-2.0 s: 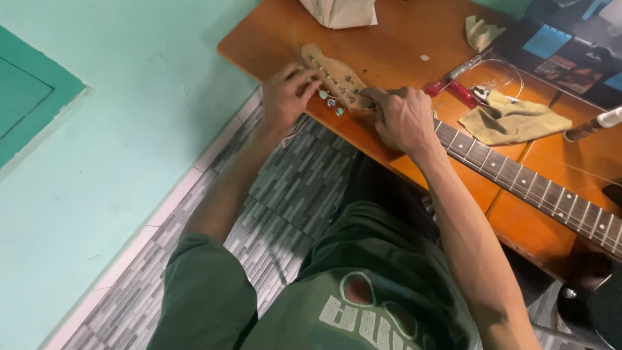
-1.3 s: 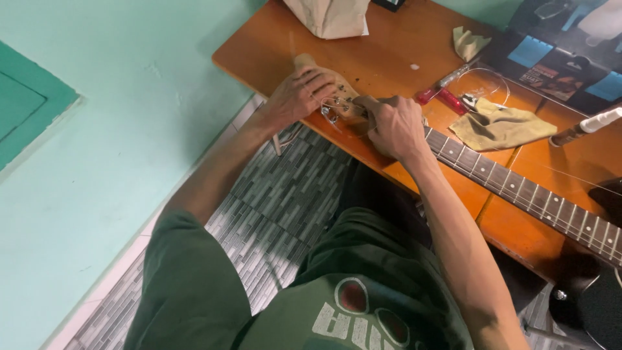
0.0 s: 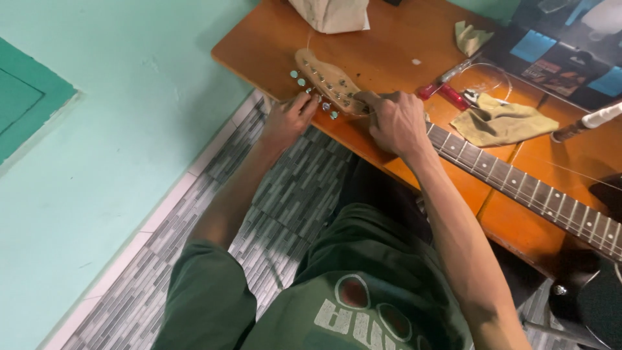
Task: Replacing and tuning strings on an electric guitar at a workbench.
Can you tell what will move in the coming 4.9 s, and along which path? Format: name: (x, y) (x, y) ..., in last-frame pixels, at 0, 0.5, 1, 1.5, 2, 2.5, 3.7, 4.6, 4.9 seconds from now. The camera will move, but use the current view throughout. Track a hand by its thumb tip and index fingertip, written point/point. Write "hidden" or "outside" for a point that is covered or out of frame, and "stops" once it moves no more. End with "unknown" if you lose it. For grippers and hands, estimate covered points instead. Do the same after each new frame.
left hand: (311, 107)/(317, 97) (315, 95)/(319, 102) (308, 107)/(317, 100) (321, 107)/(317, 104) (318, 97)/(312, 107) (317, 106)/(311, 105) (320, 100)/(313, 99) (318, 104)/(314, 94) (315, 107)/(313, 103)

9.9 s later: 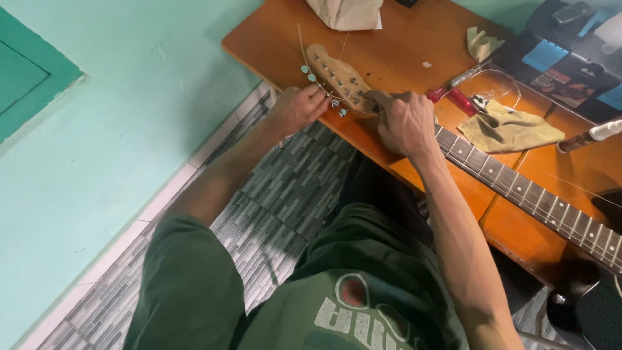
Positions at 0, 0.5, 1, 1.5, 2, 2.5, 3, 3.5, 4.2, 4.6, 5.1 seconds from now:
left hand: (328, 103)/(323, 97) (330, 103)/(323, 98) (323, 94)/(322, 103) (311, 107)/(323, 95) (322, 92)/(324, 100) (321, 104)/(323, 97) (320, 104)/(316, 104) (327, 86)/(330, 102) (327, 103)/(322, 99) (323, 92)/(325, 104) (321, 103)/(321, 98)

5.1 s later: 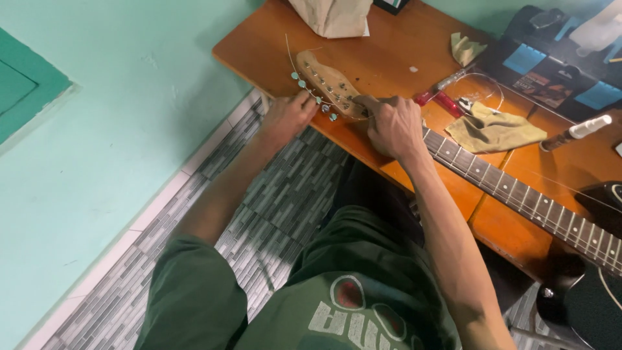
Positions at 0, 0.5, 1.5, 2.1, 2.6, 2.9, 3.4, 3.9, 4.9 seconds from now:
right hand: (374, 111)/(360, 106) (376, 109)/(361, 104) (372, 113)/(365, 112) (371, 115)/(367, 114) (373, 114)/(365, 111) (372, 113)/(361, 107) (374, 113)/(360, 107) (369, 113)/(369, 116) (369, 117)/(375, 126)

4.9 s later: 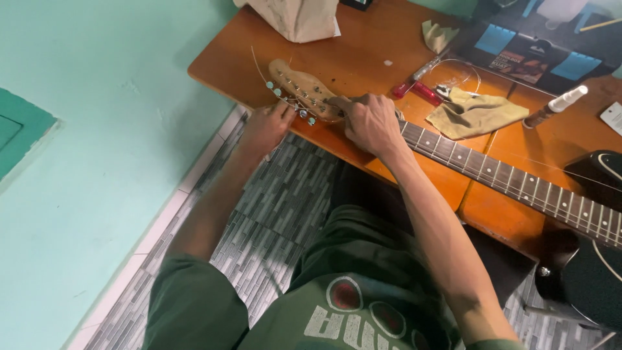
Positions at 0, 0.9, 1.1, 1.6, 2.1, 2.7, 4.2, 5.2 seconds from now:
red string winder: (422, 91) (422, 91) (422, 91) (422, 91) (422, 91) (438, 82) (305, 116) (272, 132)
left hand: (286, 120)/(292, 107) (295, 111)/(290, 111) (286, 101)/(288, 111) (296, 111)/(294, 106) (296, 105)/(293, 111) (422, 84)/(414, 79) (307, 116)/(307, 102) (282, 130)/(277, 119)
right hand: (345, 114)/(352, 122) (344, 106)/(334, 108) (345, 107)/(337, 107) (344, 112)/(343, 111) (343, 113)/(348, 112) (360, 99)/(365, 111) (341, 126)/(339, 111) (345, 113)/(332, 109)

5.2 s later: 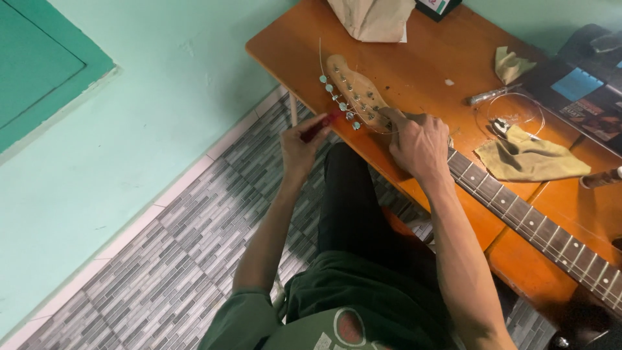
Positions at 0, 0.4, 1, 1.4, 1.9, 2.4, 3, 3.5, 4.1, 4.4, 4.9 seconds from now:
red string winder: (320, 125) (332, 115) (341, 111) (340, 113) (335, 107) (337, 105) (336, 104) (330, 106) (334, 112) (334, 108) (339, 109)
left hand: (329, 125)/(327, 114) (331, 128)/(330, 115) (339, 130)/(342, 111) (336, 127)/(338, 116) (333, 110)/(333, 103) (328, 98)/(329, 92) (326, 103)/(322, 98) (324, 107)/(322, 101) (329, 116)/(325, 119) (331, 118)/(322, 124) (335, 116)/(324, 137)
right hand: (398, 123)/(385, 116) (397, 124)/(384, 118) (398, 123)/(385, 116) (400, 130)/(391, 129) (398, 129)/(391, 125) (400, 129)/(400, 137) (398, 125)/(387, 121) stops

